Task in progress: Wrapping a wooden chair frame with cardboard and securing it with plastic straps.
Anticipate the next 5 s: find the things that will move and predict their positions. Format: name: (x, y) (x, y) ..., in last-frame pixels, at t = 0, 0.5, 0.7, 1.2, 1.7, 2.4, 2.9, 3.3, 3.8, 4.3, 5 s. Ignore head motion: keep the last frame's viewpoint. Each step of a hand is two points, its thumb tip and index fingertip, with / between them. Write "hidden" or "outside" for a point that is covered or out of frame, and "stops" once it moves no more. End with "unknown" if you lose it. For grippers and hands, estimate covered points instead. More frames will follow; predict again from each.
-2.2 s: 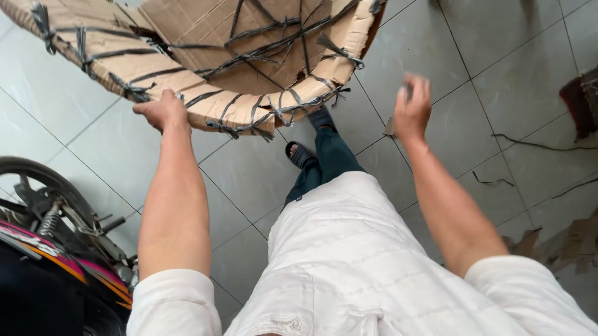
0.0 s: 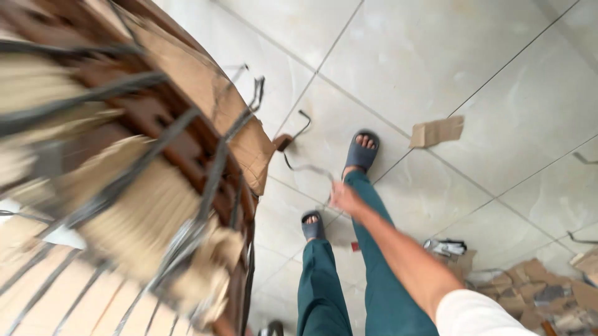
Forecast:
cardboard-wrapped wooden chair: hidden (139, 199) (136, 203) (149, 206) stops
gray plastic strap: (308, 168) (277, 325) (273, 333) outside outside outside outside outside (163, 334) (200, 250) (206, 221)
right hand: (334, 191)/(329, 188) outside outside outside outside outside outside outside (65, 270)/(74, 266) (137, 237)/(144, 234) (152, 246)/(159, 242)

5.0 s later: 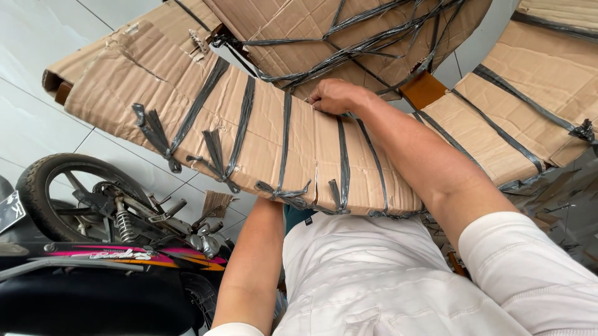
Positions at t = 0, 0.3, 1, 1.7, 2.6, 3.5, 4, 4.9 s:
gray plastic strap: (392, 89) (396, 67) (345, 201) (326, 246) (299, 272) (330, 208) (311, 217) (304, 212)
left hand: (280, 165)/(286, 167) (268, 175)/(276, 176) (304, 265)/(309, 271) (325, 247)/(331, 239) (295, 243)/(301, 226) (314, 209)/(314, 197) (303, 215)/(311, 207) (293, 212)/(272, 195)
right hand: (311, 109)/(308, 109) (330, 103)/(332, 104) (368, 207)/(378, 211) (330, 247)/(322, 225) (299, 320)/(306, 311) (357, 203)/(338, 200) (319, 227)/(307, 216) (321, 230)/(320, 231)

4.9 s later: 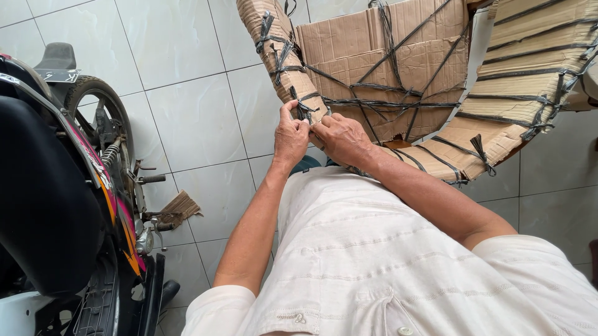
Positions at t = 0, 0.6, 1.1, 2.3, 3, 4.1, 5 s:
left hand: (304, 122)/(297, 104) (323, 133)/(310, 134) (314, 134)/(312, 141) (299, 130)/(302, 144) (320, 121)/(322, 124) (308, 116)/(312, 114) (312, 129)/(305, 112)
right hand: (318, 134)/(319, 133) (316, 130)/(314, 133) (313, 126)/(311, 129) (340, 114)/(339, 117) (322, 103)/(319, 105) (313, 123)/(314, 118) (318, 122)/(311, 117)

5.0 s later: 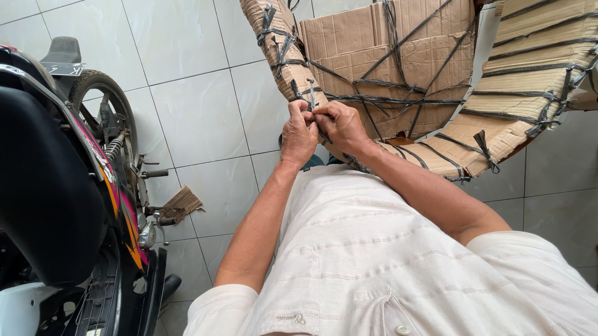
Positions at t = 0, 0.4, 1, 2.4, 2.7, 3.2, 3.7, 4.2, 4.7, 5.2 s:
gray plastic strap: (311, 105) (311, 105) (313, 108) (316, 120) (315, 123) (333, 129) stops
bundle of gray plastic straps: (392, 101) (392, 101) (392, 101) (392, 101) (392, 101) (392, 101) (392, 101) (392, 101) (384, 88) (427, 49)
left hand: (313, 125)/(306, 107) (314, 126)/(310, 110) (309, 123)/(308, 109) (312, 129)/(309, 128) (304, 136)/(302, 136) (311, 97)/(275, 89) (301, 97)/(271, 86) (302, 88)/(278, 85) (303, 96)/(273, 88) (306, 93)/(274, 85)
right hand: (318, 117)/(312, 112) (321, 115)/(313, 111) (319, 122)/(316, 120) (321, 115)/(315, 111) (331, 108)/(323, 109) (347, 128)/(342, 126) (382, 126)/(378, 125) (368, 111)/(357, 107) (387, 91)/(383, 89) (441, 60)/(444, 46)

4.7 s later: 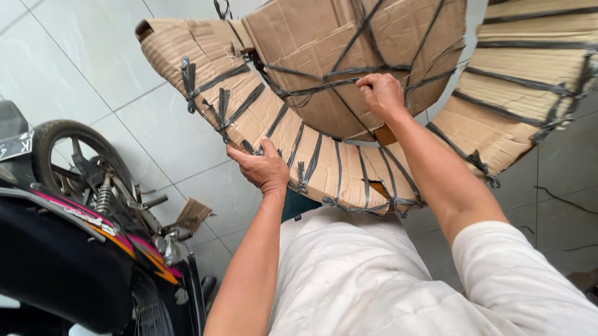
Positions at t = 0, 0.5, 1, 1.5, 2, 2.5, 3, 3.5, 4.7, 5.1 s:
bundle of gray plastic straps: (360, 82) (391, 65) (351, 102) (330, 86) (327, 82) (354, 105) stops
gray plastic strap: hidden hidden hidden hidden hidden (408, 121) (374, 146) (386, 194) (329, 238) (308, 248)
left hand: (265, 140)/(229, 141) (266, 141)/(228, 140) (309, 111)/(332, 111) (278, 112)/(286, 91) (324, 129)/(335, 108) (348, 148)/(335, 118) (323, 165)/(331, 175) (264, 177)/(252, 158) (203, 225)/(222, 233) (224, 242)/(232, 244)
right hand: (363, 88)/(358, 85) (414, 94)/(416, 71) (378, 163)/(377, 131) (393, 136)/(386, 116) (344, 147)/(344, 142) (411, 134)/(399, 127) (455, 107)/(441, 107) (441, 144)/(416, 151) (254, 246)/(252, 247) (225, 246)/(223, 251)

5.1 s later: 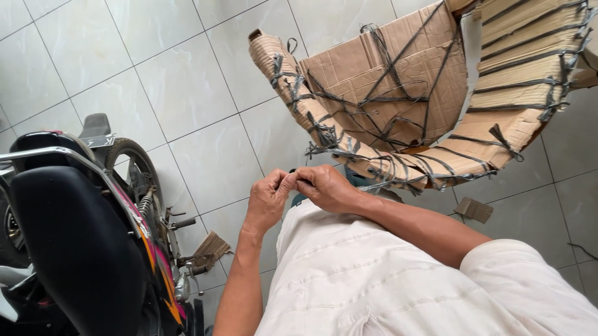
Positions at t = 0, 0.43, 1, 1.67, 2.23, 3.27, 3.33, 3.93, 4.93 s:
gray plastic strap: (364, 185) (290, 171) (294, 105) (278, 75) (297, 104) (371, 84) (367, 88) (325, 114) (331, 105)
left hand: (294, 174)/(296, 186) (260, 163)/(260, 177) (277, 107)/(281, 127) (155, 99)/(169, 113) (268, 99)/(272, 111) (270, 133)/(274, 138) (276, 137)/(279, 141) (298, 141)/(298, 147) (279, 151)/(279, 161)
right hand: (294, 179)/(290, 186) (302, 167)/(298, 173) (304, 97)/(302, 110) (372, 50)/(372, 71) (312, 107)/(304, 112) (386, 81)/(382, 85) (376, 86)/(373, 89) (327, 113)/(325, 116) (346, 95)/(347, 106)

